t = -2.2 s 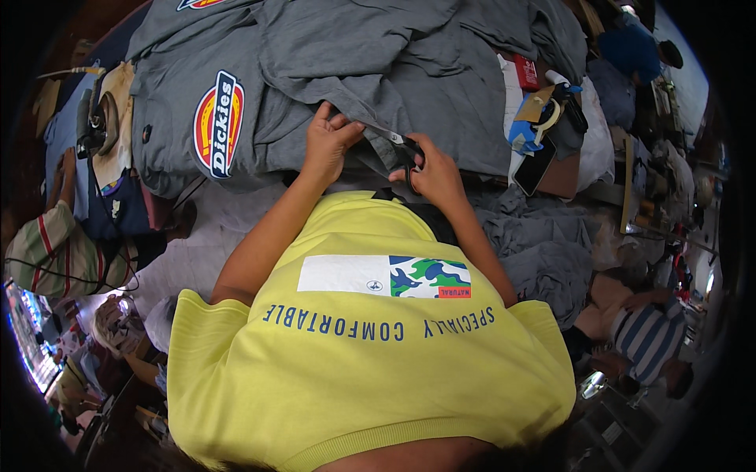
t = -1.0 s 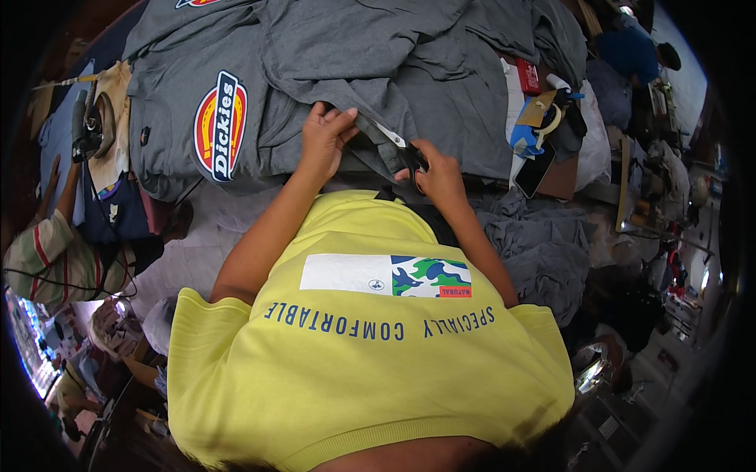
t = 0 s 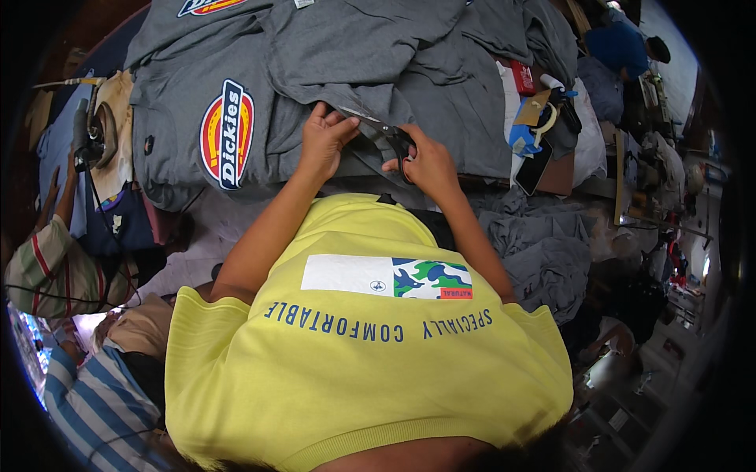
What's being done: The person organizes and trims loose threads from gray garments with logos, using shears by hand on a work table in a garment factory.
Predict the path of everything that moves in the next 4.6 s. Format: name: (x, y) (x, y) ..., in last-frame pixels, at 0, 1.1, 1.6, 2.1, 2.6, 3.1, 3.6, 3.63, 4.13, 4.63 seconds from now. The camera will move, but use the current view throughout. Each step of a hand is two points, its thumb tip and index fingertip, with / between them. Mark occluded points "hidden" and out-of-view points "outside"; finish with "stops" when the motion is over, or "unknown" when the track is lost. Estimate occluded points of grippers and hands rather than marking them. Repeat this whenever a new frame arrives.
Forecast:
scissors with black and red handles: (389, 131) (383, 131) (375, 124) (369, 115) (367, 114) (370, 119) (363, 109) stops
left hand: (355, 119)/(343, 101) (334, 107)/(328, 93) (334, 108)/(328, 93) (331, 104)/(325, 89) (337, 107)/(329, 91) (333, 103)/(328, 91) (323, 98)/(318, 87) (322, 98)/(319, 87) (326, 99)/(322, 88) (331, 101)/(327, 89)
right hand: (386, 167)/(404, 137) (383, 161)/(397, 133) (378, 151)/(389, 124) (370, 146)/(383, 115) (367, 146)/(383, 115) (376, 144)/(385, 124) (360, 147)/(379, 110) (359, 145)/(377, 109) (360, 144)/(378, 113) (361, 143)/(378, 115)

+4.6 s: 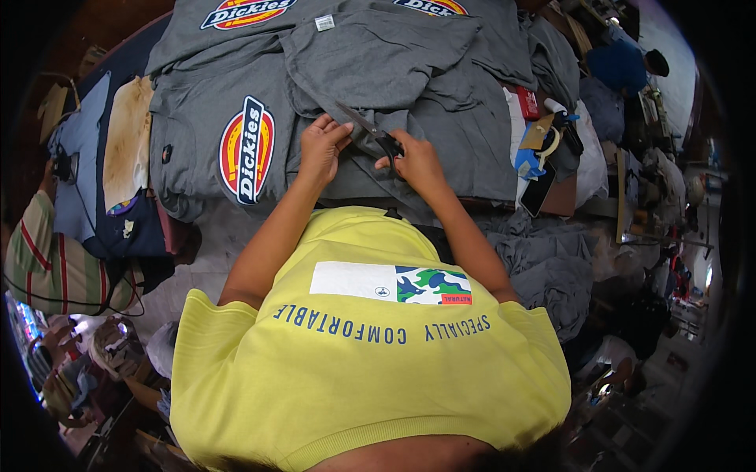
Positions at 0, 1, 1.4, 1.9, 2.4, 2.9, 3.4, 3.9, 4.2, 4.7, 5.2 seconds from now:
scissors with black and red handles: (380, 138) (461, 167) (425, 152) (425, 155) (415, 144) (416, 149) (416, 153) (409, 147) (435, 151) (446, 165) (405, 157)
gray sleeveless Dickies shirt: (376, 78) (394, 101) (397, 98) (396, 97) (395, 96) (394, 99) stops
left hand: (349, 124)/(346, 112) (382, 136)/(381, 135) (391, 135)/(391, 128) (390, 134)/(390, 129) (386, 131)/(381, 119) (387, 136)/(383, 122) (387, 141)/(382, 127) (390, 142)/(380, 130) (381, 139)/(375, 128) (358, 125)/(339, 112) (368, 141)/(350, 111)
right hand: (377, 166)/(393, 139) (450, 191)/(467, 170) (421, 182)/(438, 153) (419, 183)/(435, 158) (412, 177)/(431, 151) (410, 180)/(430, 154) (407, 179)/(425, 154) (400, 174)/(418, 149) (417, 176)/(437, 152) (433, 192)/(449, 168) (398, 189)/(412, 157)

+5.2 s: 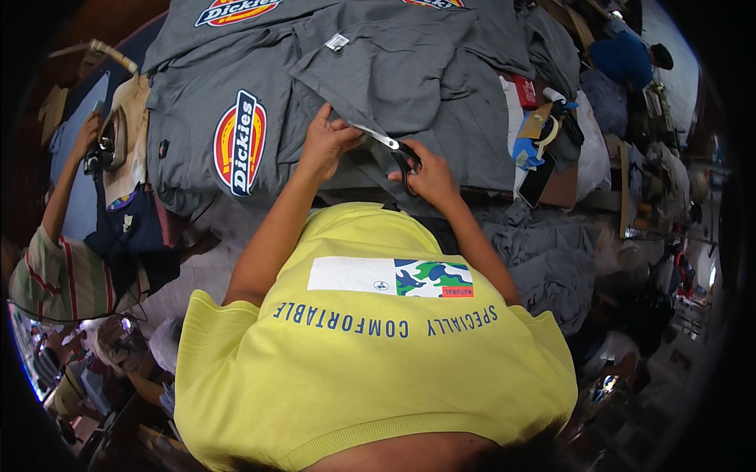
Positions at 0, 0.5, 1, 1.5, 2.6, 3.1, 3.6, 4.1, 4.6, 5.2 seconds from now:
scissors with black and red handles: (397, 146) (396, 153) (518, 151) (513, 171) stops
gray sleeveless Dickies shirt: (384, 92) (384, 95) (390, 95) (396, 92) (470, 225) (479, 209) (368, 76) (378, 101) (370, 99) (366, 44)
left hand: (358, 131)/(341, 101) (359, 129)/(339, 104) (366, 130)/(352, 105) (389, 113)/(389, 97) (299, 78)/(300, 61) (153, 59)/(163, 53) outside (315, 173)/(318, 157) (319, 161)/(318, 156) (329, 130)/(328, 124)
right hand: (390, 178)/(404, 147) (396, 178)/(405, 154) (508, 164)/(518, 147) (489, 99)/(498, 98) (595, 229)/(590, 221) (605, 241)/(603, 232) (492, 74)/(505, 64) (452, 192)/(456, 178) (458, 182)/(461, 175) (428, 41)/(414, 33)

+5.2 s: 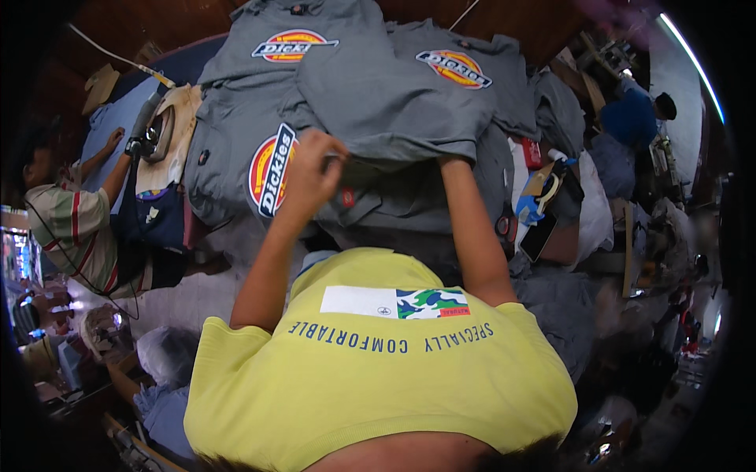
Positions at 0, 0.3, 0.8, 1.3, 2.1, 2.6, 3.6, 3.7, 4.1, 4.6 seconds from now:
gray sleeveless Dickies shirt: (396, 100) (422, 101) (417, 135) (386, 184) (444, 134) (419, 138) (410, 115) (409, 114) (404, 132) (402, 98)
left hand: (358, 165)/(357, 160) (406, 130)/(408, 123) (336, 115)/(343, 111) (340, 170)/(350, 170) (363, 146)/(379, 109) outside (301, 142)/(299, 138) (308, 144)/(307, 140) (251, 177)/(253, 172) (393, 173)/(407, 153)
right hand: (448, 103)/(437, 96) (474, 86)/(463, 75) (466, 184)/(465, 171) (489, 198)/(491, 189) (552, 155)/(544, 134) (588, 122)/(587, 111) (477, 185)/(487, 165) (464, 174)/(476, 153) (499, 213)/(511, 211) (404, 174)/(397, 138)

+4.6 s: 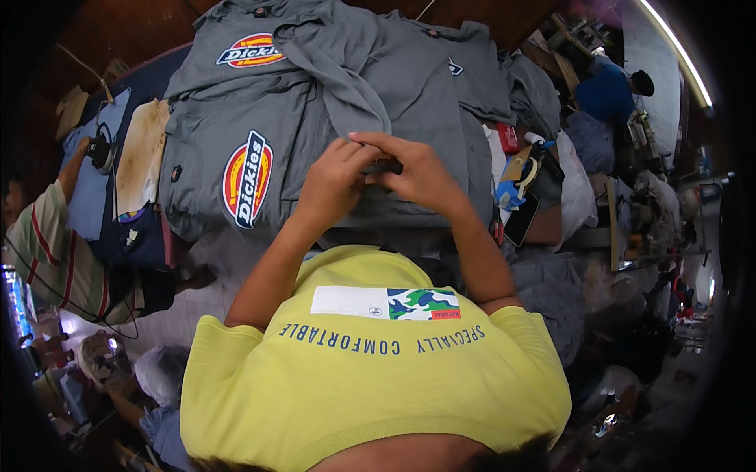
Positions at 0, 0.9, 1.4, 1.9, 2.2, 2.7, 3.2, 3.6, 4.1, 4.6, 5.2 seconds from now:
gray sleeveless Dickies shirt: (366, 94) (405, 11) (396, 67) (379, 86) (369, 142) (360, 149) (368, 153) (373, 155) (375, 154) (362, 190) (361, 173)
left hand: (364, 173)/(376, 151) (92, 27)/(108, 10) unknown

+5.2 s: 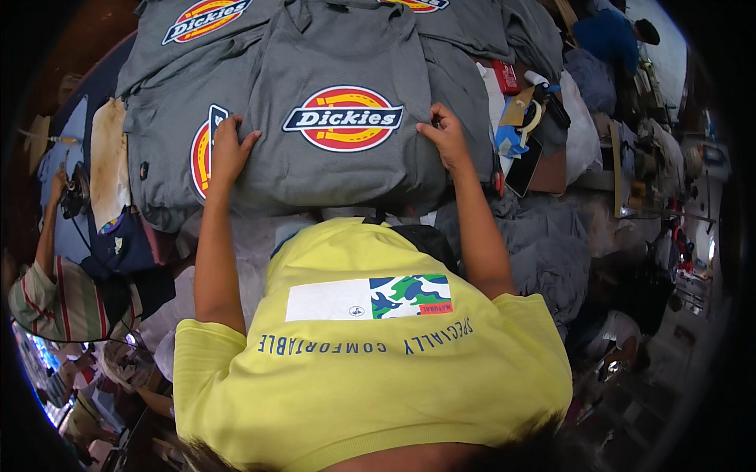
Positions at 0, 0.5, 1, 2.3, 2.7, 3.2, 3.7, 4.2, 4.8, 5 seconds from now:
gray sleeveless Dickies shirt: (340, 130) (335, 133) (333, 174) (355, 217) (385, 211) (373, 242) (351, 145) (352, 139) (355, 146) (353, 149)
left hand: (251, 129)/(240, 124) (221, 136)/(223, 134) (209, 180)/(209, 190) (231, 173)/(267, 181) (259, 211)/(280, 223) (163, 246)/(190, 223) (244, 75)/(262, 75) (238, 67)/(268, 68) (247, 75)/(256, 87) (264, 81)/(261, 72)
right hand: (419, 127)/(426, 116) (408, 125)/(413, 111) (454, 190)/(460, 184) (441, 190)/(426, 190) (547, 227)/(523, 190) (543, 234)/(534, 215) (457, 74)/(437, 74) (462, 64)/(433, 70) (468, 76)/(447, 85) (461, 82)/(461, 77)

